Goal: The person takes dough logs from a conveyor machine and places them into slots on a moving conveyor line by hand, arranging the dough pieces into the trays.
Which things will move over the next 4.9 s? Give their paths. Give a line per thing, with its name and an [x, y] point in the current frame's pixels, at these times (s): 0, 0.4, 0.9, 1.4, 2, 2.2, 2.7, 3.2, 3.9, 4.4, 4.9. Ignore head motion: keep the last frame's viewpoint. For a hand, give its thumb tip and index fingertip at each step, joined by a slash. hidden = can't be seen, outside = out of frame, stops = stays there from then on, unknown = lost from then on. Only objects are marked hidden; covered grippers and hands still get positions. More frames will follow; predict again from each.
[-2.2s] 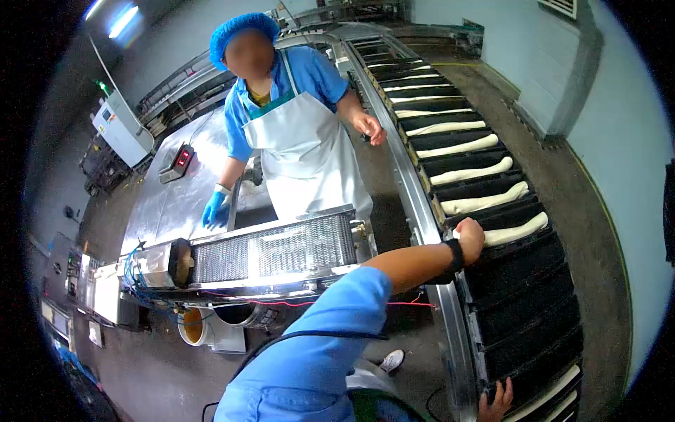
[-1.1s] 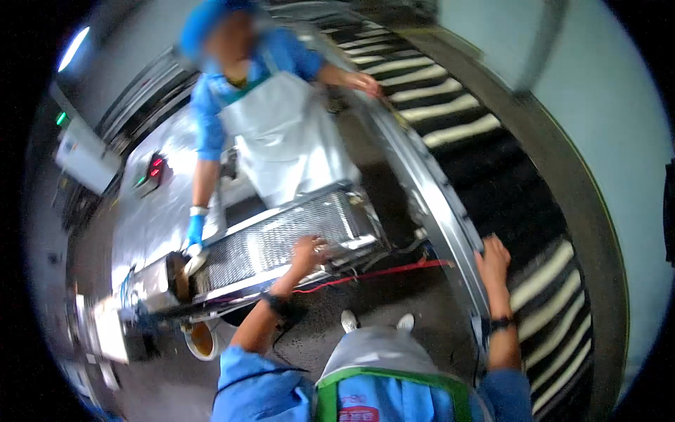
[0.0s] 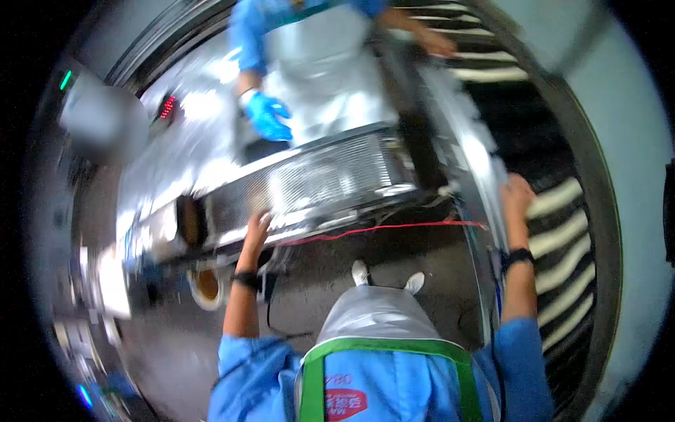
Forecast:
dough log: hidden [204, 214] [217, 207] [209, 225] [580, 172] [567, 197] [570, 209] [561, 198] stops
left hand: [269, 216]/[267, 211] [235, 220]/[232, 218] [211, 198]/[215, 198] [195, 230]/[197, 219] [570, 176]/[569, 164] [536, 198]/[539, 191] [539, 229]/[543, 221] [483, 216]/[485, 206] [285, 249]/[286, 243] [273, 238]/[275, 235] [233, 216]/[233, 214]
right hand: [507, 187]/[511, 181] [513, 189]/[520, 182] [516, 205]/[523, 196] [521, 220]/[527, 217] [529, 227]/[530, 223] [527, 229]/[531, 225] [532, 245]/[538, 236] [530, 237]/[536, 228] [529, 220]/[537, 211] [531, 222]/[539, 218] [535, 227]/[541, 224]

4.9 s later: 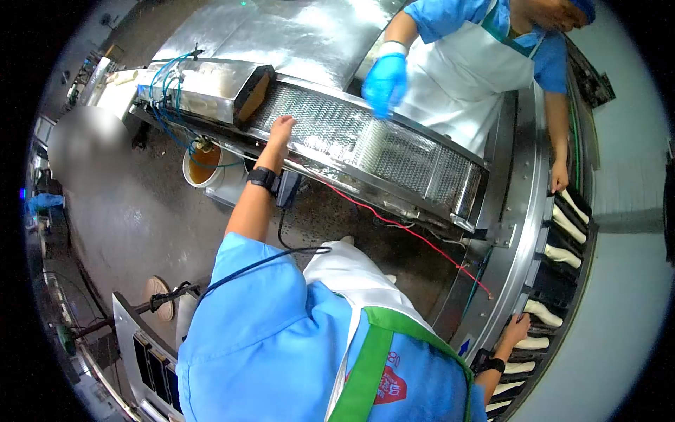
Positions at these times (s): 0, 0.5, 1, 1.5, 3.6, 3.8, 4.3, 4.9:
dough log: hidden [272, 95] [284, 104] [557, 167] [611, 242] [611, 242] [611, 242] hidden
left hand: [295, 120]/[294, 117] [277, 99]/[272, 101] [267, 97]/[273, 93] [541, 171]/[534, 162] [568, 262]/[560, 251] [540, 261]/[533, 253] [335, 191]/[343, 177] [292, 176]/[309, 162]
right hand: [516, 315]/[521, 317] [514, 316]/[522, 317] [522, 303]/[528, 304] [522, 304]/[528, 303] outside outside [503, 400]/[523, 396] outside

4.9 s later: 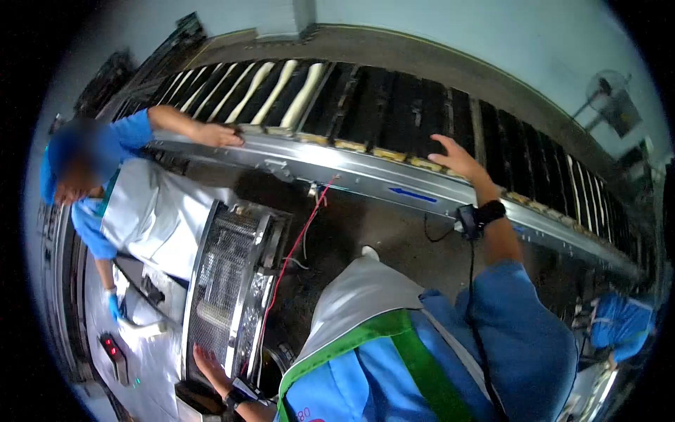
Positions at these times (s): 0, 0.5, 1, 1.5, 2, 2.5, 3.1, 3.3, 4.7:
dough log: hidden hidden [221, 398] [216, 372] [238, 375] [533, 94] [536, 73] [528, 61] [552, 124]
left hand: [196, 353]/[195, 344] [209, 313]/[209, 303] [256, 321]/[253, 318] [233, 383]/[223, 375] [223, 376]/[215, 371] [402, 178]/[373, 154] [523, 65]/[519, 60] [527, 46]/[524, 42] [505, 271]/[501, 260]
right hand: [430, 156]/[435, 137] [490, 193]/[504, 180] [488, 182]/[493, 180] [461, 179]/[466, 173] [472, 178]/[474, 169] [510, 191]/[515, 175] [524, 212]/[525, 200] [526, 215]/[525, 203] [532, 208]/[533, 197]

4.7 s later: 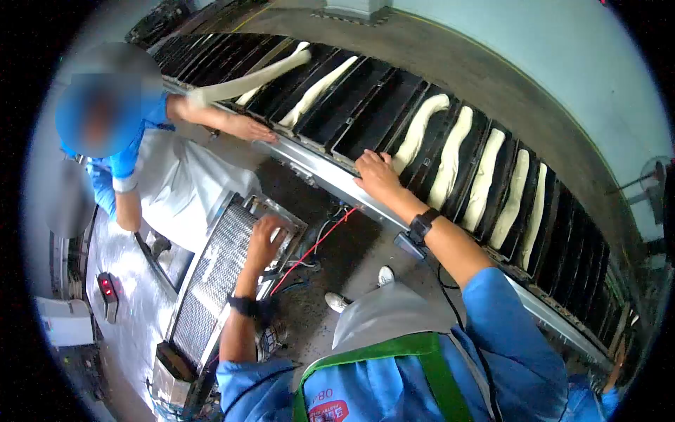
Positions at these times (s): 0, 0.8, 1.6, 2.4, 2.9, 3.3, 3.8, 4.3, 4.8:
dough log: hidden hidden [177, 344] [343, 75] [430, 114] [435, 110] [422, 100] stops
left hand: [281, 234]/[279, 222] [193, 338]/[192, 338] [178, 341]/[177, 340] [324, 80]/[327, 69] [391, 144]/[391, 137] [401, 139]/[396, 137] [385, 130]/[392, 119] [379, 182]/[389, 168] [237, 349]/[227, 342]
right hand: [357, 178]/[359, 165] [360, 169]/[361, 156] [388, 177]/[391, 167] [402, 186]/[405, 175] [403, 185]/[401, 173] [398, 180]/[395, 171] [381, 165]/[385, 163] [429, 191]/[424, 167] [486, 230]/[492, 205]

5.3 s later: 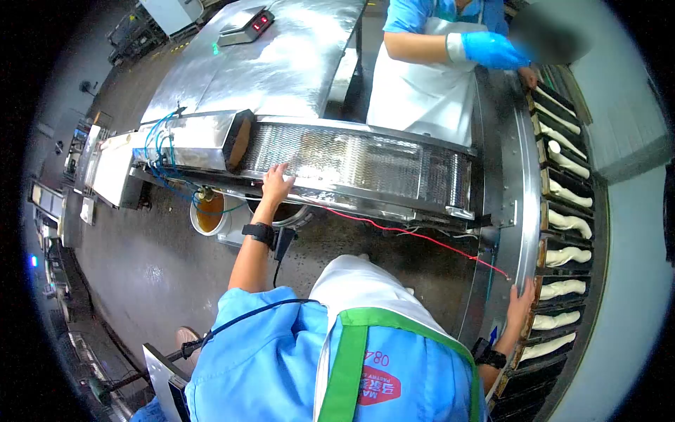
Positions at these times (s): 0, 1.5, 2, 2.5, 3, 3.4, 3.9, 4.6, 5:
dough log: hidden [246, 214] outside outside [519, 421] outside stops
left hand: [293, 180]/[287, 165] [246, 316]/[245, 307] [365, 343]/[374, 323] [420, 358]/[426, 347] [418, 403]/[423, 391] [363, 418]/[368, 405] outside [269, 397]/[269, 382] [264, 392]/[266, 378]
right hand: [514, 288]/[527, 278] [241, 205]/[248, 201] [503, 362]/[508, 321] outside [506, 410]/[506, 411] outside outside outside outside

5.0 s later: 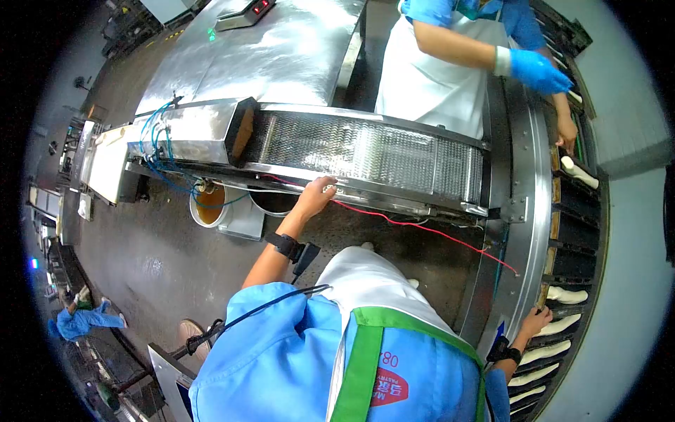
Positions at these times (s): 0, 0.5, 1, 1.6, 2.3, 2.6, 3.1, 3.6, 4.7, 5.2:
dough log: hidden [254, 125] [275, 131] [285, 142] [611, 265] [592, 273] [585, 270] [581, 269] [571, 276] [571, 276]
left hand: [334, 188]/[334, 181] [290, 156]/[288, 150] [268, 119]/[272, 125] [283, 145]/[276, 122] [597, 265]/[603, 255] [564, 277]/[571, 273] [567, 269]/[563, 266] [594, 281]/[597, 274] [432, 211]/[432, 200] [327, 172]/[322, 161]
right hand: [537, 308]/[546, 307] [539, 308]/[546, 308] [540, 314]/[548, 312] [542, 314]/[549, 314] [544, 319]/[551, 317] [546, 319]/[551, 317] [545, 319]/[551, 317] [540, 319]/[546, 315] [544, 324]/[550, 322] [539, 322]/[544, 321]

